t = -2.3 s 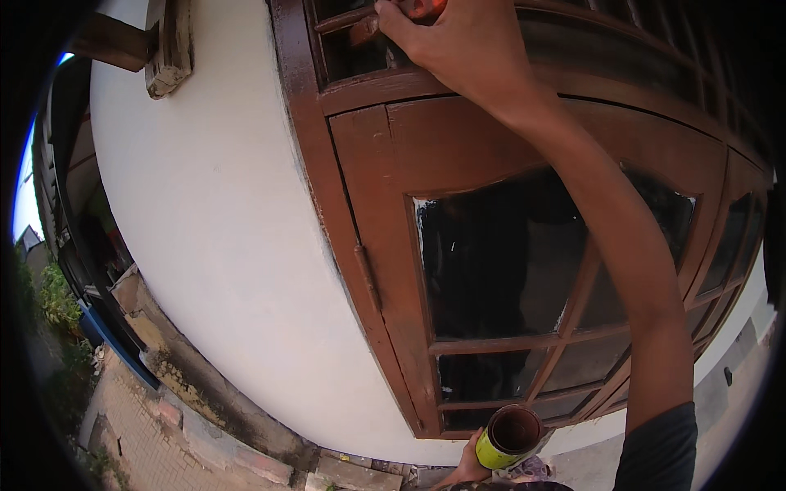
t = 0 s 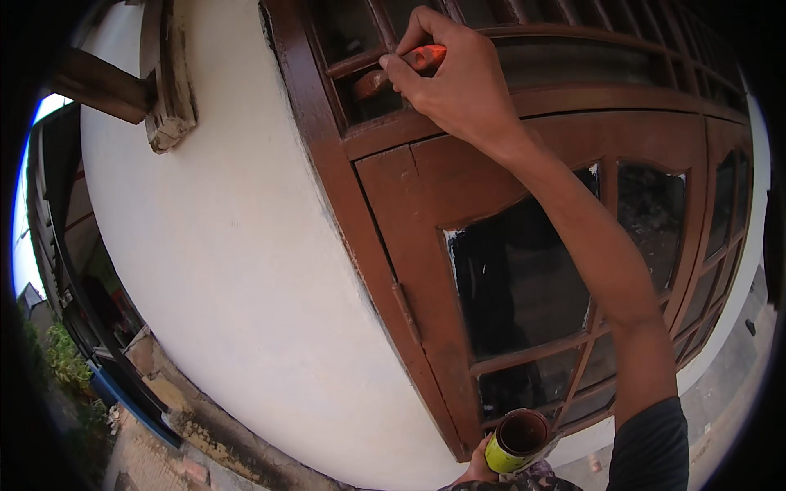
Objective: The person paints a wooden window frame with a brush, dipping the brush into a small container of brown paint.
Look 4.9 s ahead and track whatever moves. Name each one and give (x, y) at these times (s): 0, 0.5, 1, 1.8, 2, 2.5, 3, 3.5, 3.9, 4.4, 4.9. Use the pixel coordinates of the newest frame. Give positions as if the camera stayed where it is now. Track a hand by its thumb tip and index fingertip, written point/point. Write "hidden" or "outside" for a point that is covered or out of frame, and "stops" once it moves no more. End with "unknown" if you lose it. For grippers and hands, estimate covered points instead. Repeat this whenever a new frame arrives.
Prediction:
paintbrush with orange handle: (399, 70) (374, 107) (376, 109) (405, 120) (394, 98) (398, 98) (393, 70) (331, 71) (301, 98) (306, 96) (310, 94)
small yellow-green paint can: hidden hidden (537, 438) (545, 434) (548, 434) (553, 436) (558, 434) (565, 432) (558, 435) (565, 439) (561, 441)
right hand: (381, 62)/(399, 58) (382, 110)/(380, 106) (400, 111)/(385, 111) (412, 128)/(419, 126) (404, 107)/(407, 106) (419, 116)/(414, 113) (385, 54)/(386, 54) (331, 64)/(329, 55) (306, 80)/(293, 92) (286, 76)/(282, 80) (290, 69)/(287, 72)

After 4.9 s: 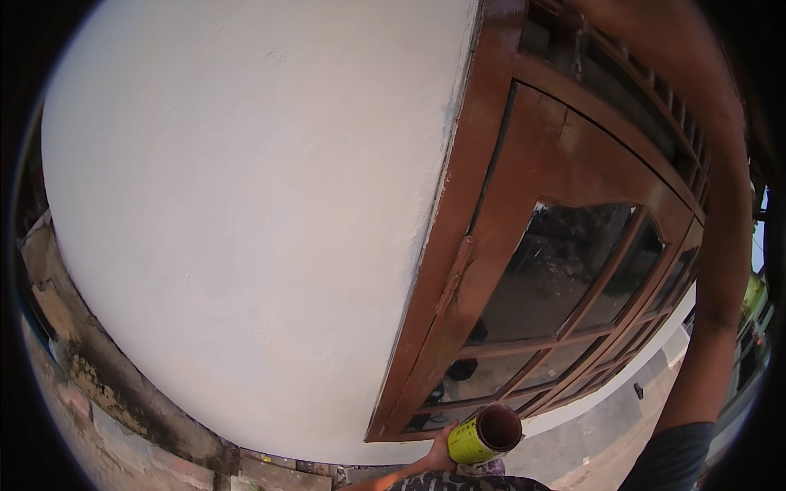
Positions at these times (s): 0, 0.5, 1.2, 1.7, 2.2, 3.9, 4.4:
paintbrush with orange handle: (576, 4) (576, 6) hidden hidden hidden (605, 24) (586, 30)
right hand: outside outside/(620, 3) outside outside outside (610, 10)/(642, 23) (581, 26)/(617, 36)

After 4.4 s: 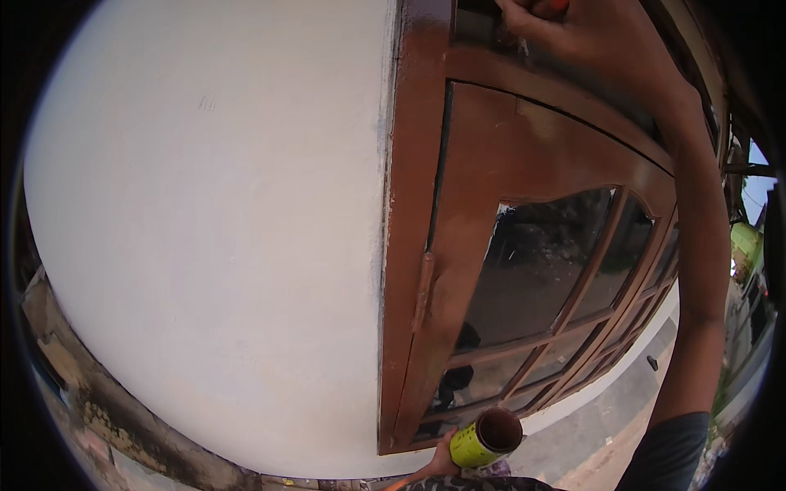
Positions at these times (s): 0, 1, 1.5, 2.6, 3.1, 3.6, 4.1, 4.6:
paintbrush with orange handle: (531, 6) (635, 60) (618, 71) (609, 36) (630, 49) outside (585, 10) (596, 29)
right hand: (525, 3)/(567, 5) (645, 56)/(644, 41) (636, 69)/(634, 56) (629, 9)/(637, 11) (629, 26)/(633, 4) outside outside outside

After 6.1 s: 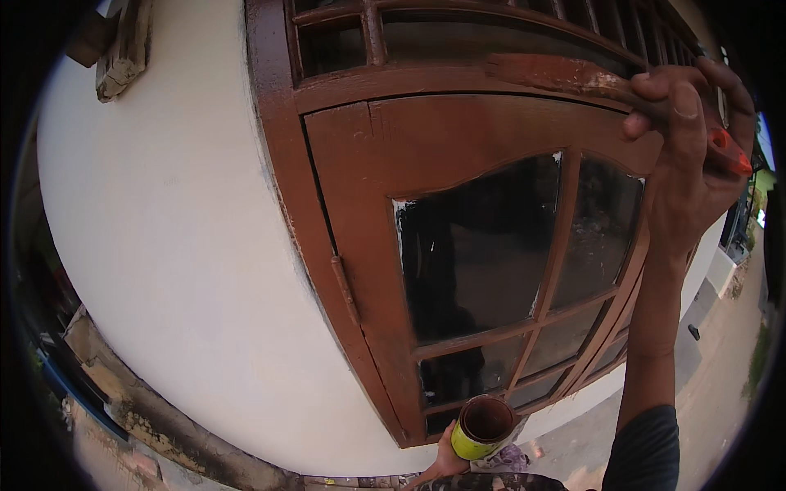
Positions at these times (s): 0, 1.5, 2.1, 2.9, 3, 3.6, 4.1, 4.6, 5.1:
paintbrush with orange handle: (626, 95) (576, 425) (569, 430) (556, 445) (554, 444) (585, 422) (594, 419) (588, 425) (598, 434)
small yellow-green paint can: (484, 427) (533, 441) (538, 444) (541, 445) (539, 447) (544, 445) stops
left hand: (459, 421)/(483, 418) (514, 415)/(545, 417) (515, 419)/(548, 419) (524, 426)/(549, 423) (522, 428)/(547, 425) (517, 422)/(544, 422) (521, 423)/(542, 423) stops
right hand: (674, 92)/(680, 64) (575, 431)/(580, 420) (568, 434)/(570, 424) (558, 453)/(554, 445) (554, 450)/(550, 441) (582, 428)/(588, 418) (591, 424)/(599, 414) (598, 434)/(590, 419) (611, 445)/(604, 436)

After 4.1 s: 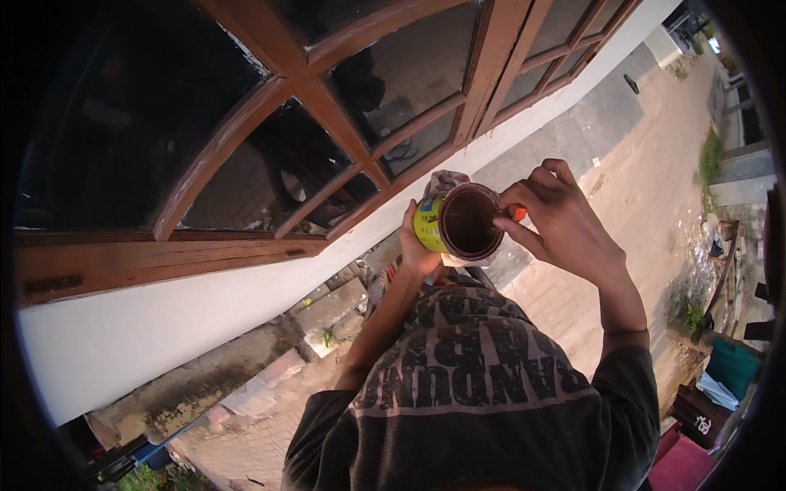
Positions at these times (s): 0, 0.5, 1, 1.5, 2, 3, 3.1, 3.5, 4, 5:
paintbrush with orange handle: (504, 217) (493, 229) (516, 245) (511, 190) (500, 216) (530, 191) (579, 140) hidden hidden hidden
small yellow-green paint can: (461, 222) (452, 216) (456, 220) (453, 218) (449, 211) (421, 210) (414, 203) (397, 207) (392, 198) (384, 203)
left hand: (411, 200)/(443, 194) (404, 200)/(435, 193) (406, 203)/(438, 199) (403, 205)/(435, 198) (402, 199)/(437, 189) (380, 192)/(413, 187) (375, 187)/(407, 182) (356, 195)/(386, 188) (356, 193)/(381, 187) (345, 195)/(372, 192)
right hand: (499, 226)/(512, 208) (517, 245)/(494, 223) (542, 266)/(526, 255) (523, 182)/(518, 178) (522, 235)/(513, 217) (579, 177)/(567, 175) (672, 135)/(642, 127) unknown

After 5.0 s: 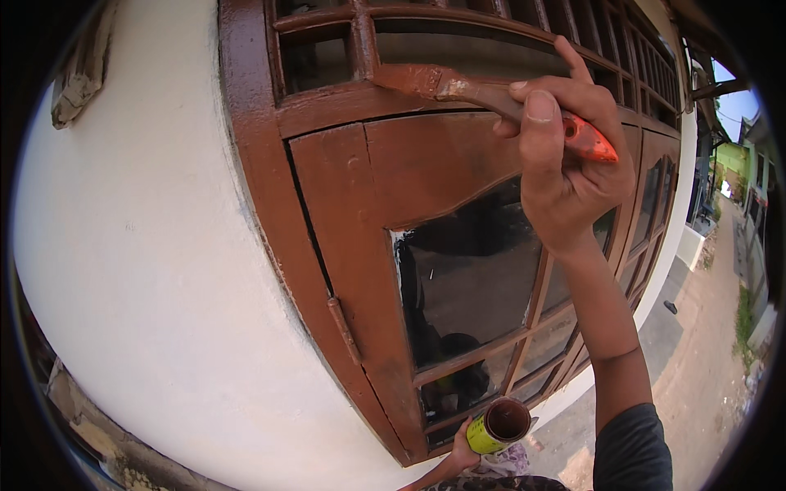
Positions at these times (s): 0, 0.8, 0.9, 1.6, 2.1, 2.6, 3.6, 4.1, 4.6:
paintbrush with orange handle: (491, 97) (431, 24) (413, 19) (303, 43) hidden hidden (318, 2) (492, 58) (504, 53)
small yellow-green paint can: (500, 426) (505, 431) (506, 431) (509, 429) (509, 429) (509, 429) (509, 432) (495, 436) (480, 439)
right hand: (525, 100)/(521, 88) outside/(435, 1) (413, 2)/(428, 3) outside (249, 21)/(290, 9) outside outside (497, 80)/(476, 42) (509, 66)/(514, 36)

